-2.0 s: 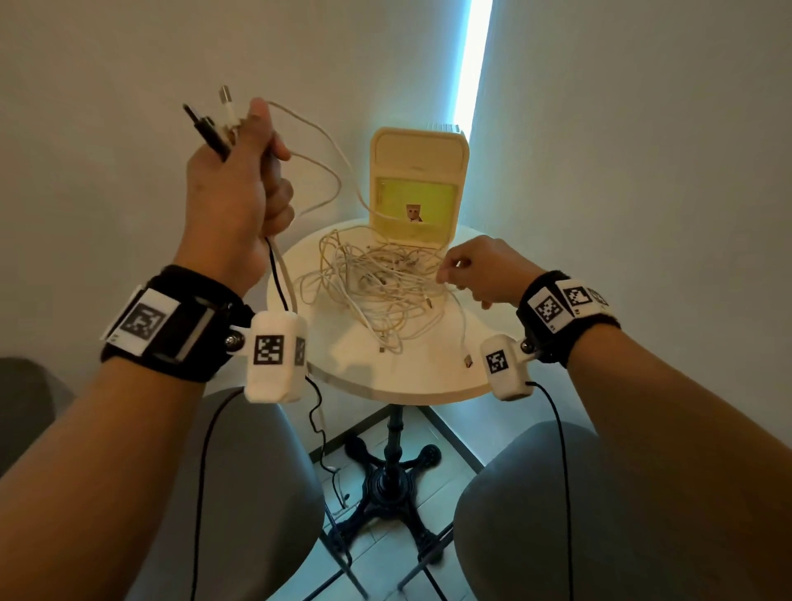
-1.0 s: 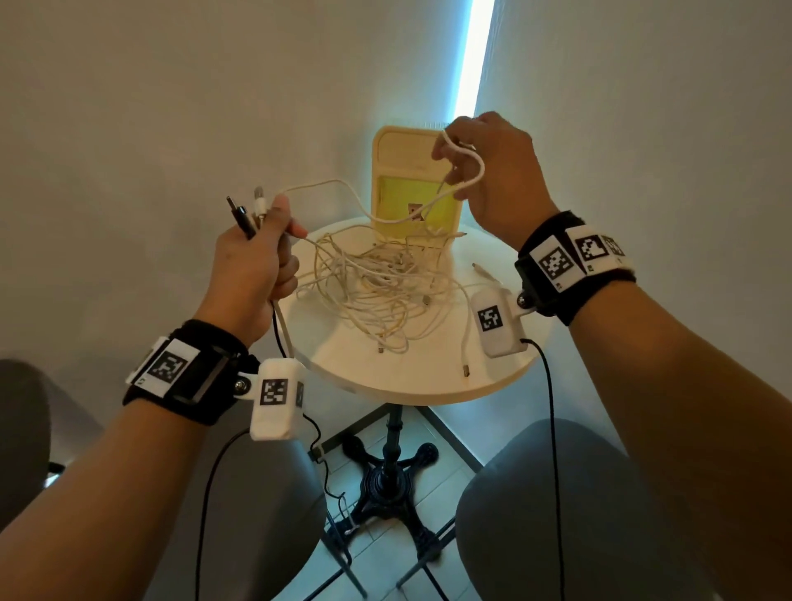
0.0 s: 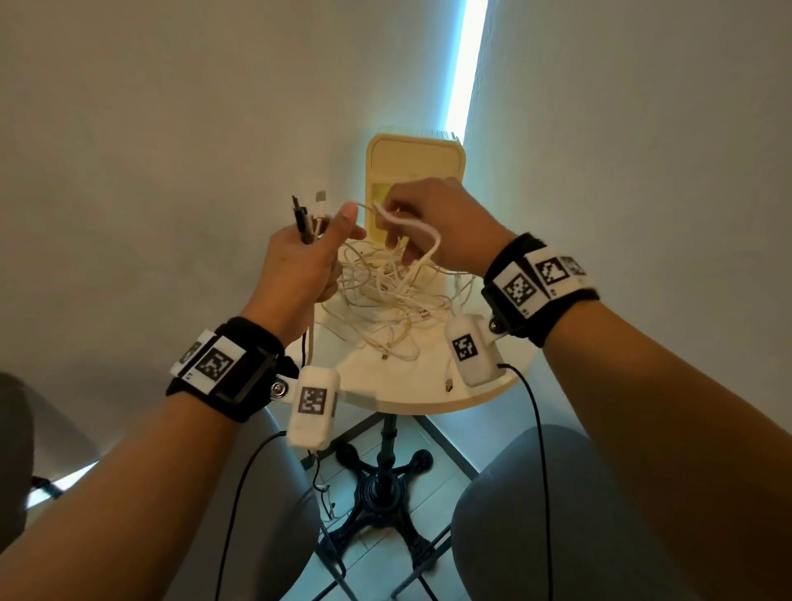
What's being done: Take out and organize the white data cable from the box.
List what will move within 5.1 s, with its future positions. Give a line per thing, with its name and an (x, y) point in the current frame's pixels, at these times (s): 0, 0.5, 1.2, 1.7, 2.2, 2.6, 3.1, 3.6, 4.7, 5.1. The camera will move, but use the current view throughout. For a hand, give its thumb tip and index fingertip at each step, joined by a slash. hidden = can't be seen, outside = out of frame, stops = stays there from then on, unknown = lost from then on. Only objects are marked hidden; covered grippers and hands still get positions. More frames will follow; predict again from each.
bunch of black and white USB cables: (309, 235) (281, 205) (166, 223) (53, 235) (62, 243) (131, 244) (228, 249) (281, 244) (321, 251) (327, 249)
tangled pile of white cables: (390, 295) (374, 290) stops
left hand: (349, 206)/(358, 238) (321, 181)/(315, 219) (225, 212)/(216, 223) (60, 186)/(105, 240) (88, 196)/(77, 251) (179, 219)/(140, 258) (259, 234)/(253, 258) (313, 242)/(300, 262) (358, 232)/(334, 261) (365, 230)/(342, 262)
right hand: (379, 218)/(388, 233) (405, 256)/(413, 268) (313, 303)/(319, 323) (175, 298)/(176, 266) (152, 319)/(190, 338) (226, 325)/(209, 299) (237, 220)/(214, 221) (287, 221)/(275, 203) (414, 367)/(437, 349) (457, 365)/(455, 356)

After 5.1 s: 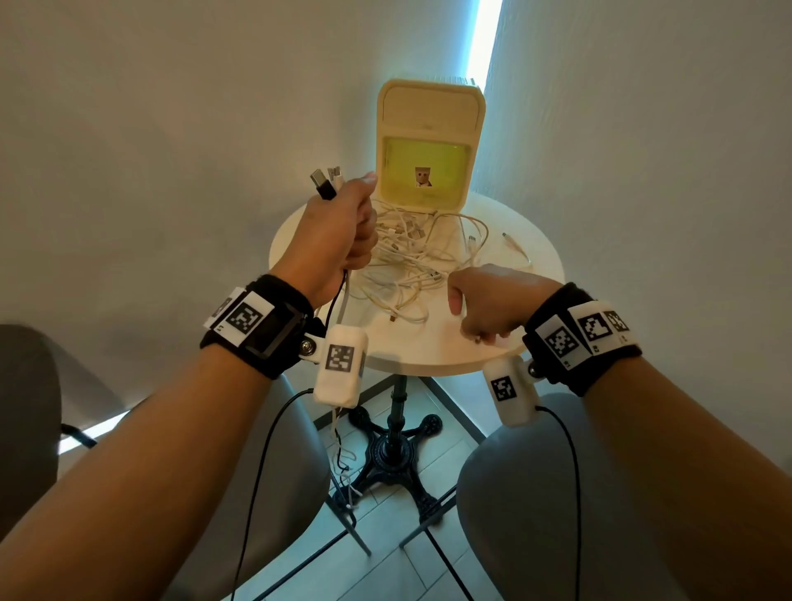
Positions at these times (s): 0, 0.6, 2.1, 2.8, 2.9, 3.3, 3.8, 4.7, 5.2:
bunch of black and white USB cables: (332, 201) (366, 151) (236, 98) (160, 76) (224, 109) (315, 149) (295, 143) (254, 112) (248, 130)
white data cable: (473, 316) (433, 178) (430, 188) (359, 203) (354, 167) (355, 169) (360, 163) (381, 113) (408, 104)
left hand: (372, 181)/(348, 215) (419, 173)/(403, 158) (270, 44)/(264, 131) (203, 21)/(201, 116) (266, 79)/(269, 136) (368, 150)/(336, 167) (337, 130)/(327, 157) (305, 88)/(298, 126) (292, 113)/(281, 140)
right hand: (467, 328)/(466, 318) (408, 140)/(424, 151) (435, 190)/(427, 197) (375, 216)/(370, 231) (373, 184)/(371, 204) (374, 163)/(374, 187) (367, 184)/(372, 197) (385, 143)/(396, 177) (411, 136)/(400, 110)

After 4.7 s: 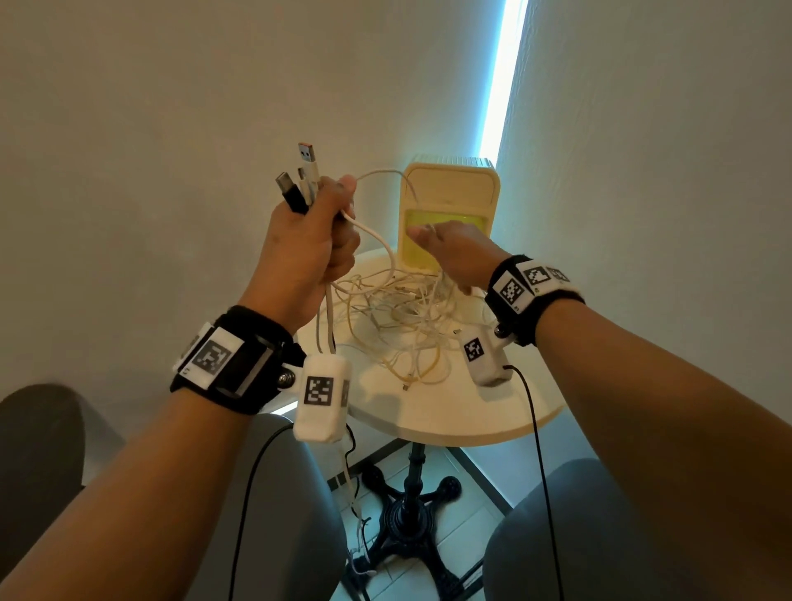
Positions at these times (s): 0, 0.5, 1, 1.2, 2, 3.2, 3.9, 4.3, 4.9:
bunch of black and white USB cables: (304, 208) (296, 219) (337, 245) (351, 226) (266, 186) (356, 225) (377, 224) (368, 228) (385, 263)
white data cable: (415, 204) (439, 196) (429, 187) (417, 203) (377, 229) (446, 201) (452, 228) (455, 246) (473, 223)
left hand: (349, 186)/(343, 219) (334, 203)/(325, 228) (377, 232)/(372, 242) (402, 209)/(392, 211) (305, 155)/(317, 192) (397, 204)/(383, 233) (412, 216)/(405, 240) (409, 229)/(411, 246) (413, 285)/(412, 303)
right hand: (414, 223)/(422, 250) (437, 216)/(426, 192) (424, 198)/(427, 204) (402, 218)/(399, 226) (406, 253)/(406, 259) (439, 173)/(440, 173) (427, 228)/(439, 225) (430, 234)/(446, 232) (456, 193)/(451, 206)

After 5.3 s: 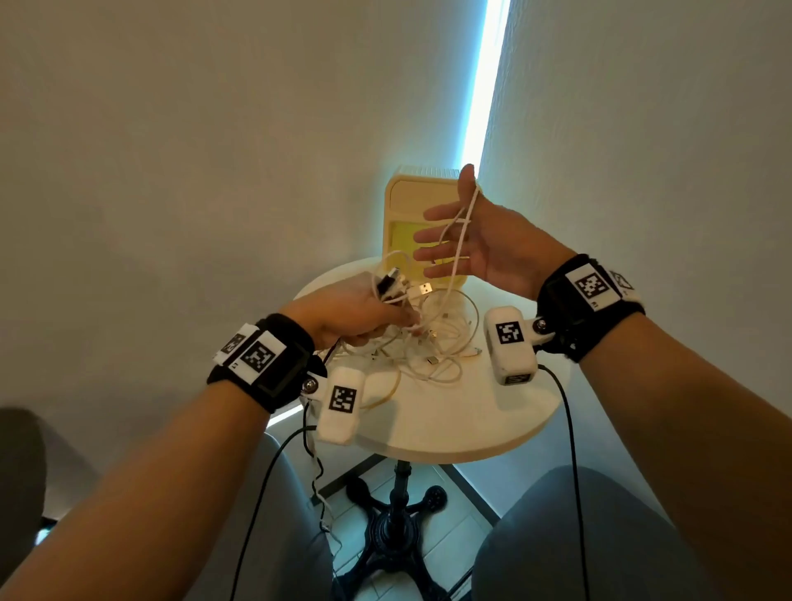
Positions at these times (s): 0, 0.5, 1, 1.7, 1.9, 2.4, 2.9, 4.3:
bunch of black and white USB cables: (386, 288) (355, 251) (334, 222) (308, 227) (312, 233) (298, 238) (325, 254) (258, 268)
white data cable: (463, 238) (447, 253) (411, 243) (474, 264) (481, 283) (521, 247) (508, 242) (468, 238)
left hand: (410, 321)/(403, 329) (391, 247)/(402, 273) (368, 219)/(366, 240) (342, 220)/(339, 240) (347, 225)/(342, 245) (330, 234)/(330, 249) (355, 249)/(355, 267) (299, 276)/(298, 271)
right hand: (457, 175)/(430, 226) (414, 221)/(414, 246) (426, 249)/(427, 215) (485, 263)/(484, 268) (490, 275)/(489, 264) (531, 240)/(520, 241) (514, 236)/(504, 238) (443, 220)/(434, 229)

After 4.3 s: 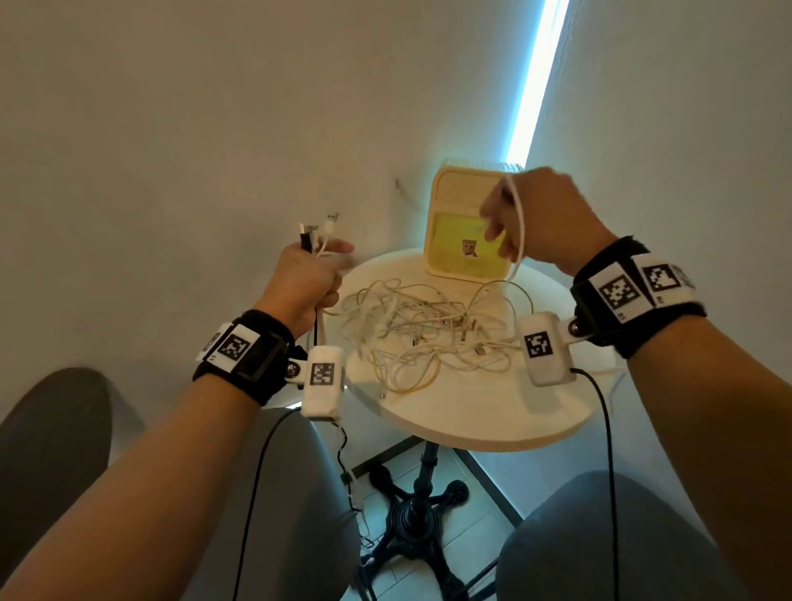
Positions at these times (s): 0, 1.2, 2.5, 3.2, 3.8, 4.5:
bunch of black and white USB cables: (313, 250) (292, 216) (392, 238) (376, 254) (265, 238) (183, 249)
white data cable: (520, 229) (435, 328) (451, 515) (480, 521) (459, 309) (329, 461)
left hand: (350, 260)/(349, 255) (329, 170)/(310, 216) (419, 238)/(410, 250) (412, 228)/(387, 266) (303, 212)/(275, 254) (218, 211)/(207, 256)
right hand: (495, 211)/(486, 219) (400, 285)/(425, 311) (408, 209)/(378, 170) (516, 343)/(522, 340) (429, 254)/(441, 271) (326, 283)/(316, 282)

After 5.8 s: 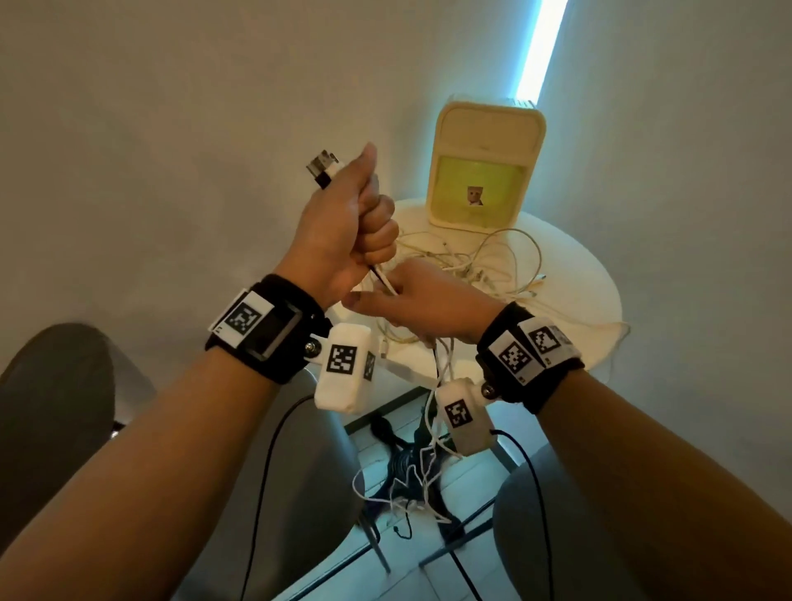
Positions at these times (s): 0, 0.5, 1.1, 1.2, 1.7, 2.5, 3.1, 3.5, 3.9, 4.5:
bunch of black and white USB cables: (339, 198) (348, 211) (406, 203) (419, 185) (470, 120) (424, 127) (457, 176) (425, 195) (391, 153) (433, 183)
white data cable: (431, 427) (435, 405) (433, 445) (454, 416) (501, 372) (464, 354) hidden hidden hidden hidden
white data cable: (575, 320) (424, 270) (481, 190) (488, 177) (536, 193) (540, 195) (485, 240) (473, 208) (483, 220) (472, 220)
left hand: (372, 153)/(352, 209) (384, 180)/(358, 224) (440, 171)/(469, 218) (452, 146)/(489, 195) (528, 87)/(543, 123) (456, 56)/(503, 115) (511, 167)/(485, 216) (460, 159)/(487, 212) (439, 149)/(468, 146) (489, 180)/(465, 220)
right hand: (344, 298)/(397, 317) (422, 289)/(398, 274) (490, 193)/(496, 200) (507, 181)/(510, 188) (542, 199)/(545, 205) (542, 96)/(547, 129) (511, 108)/(479, 167) (492, 161)/(489, 134) (483, 226)/(492, 232) (483, 134)/(467, 145)

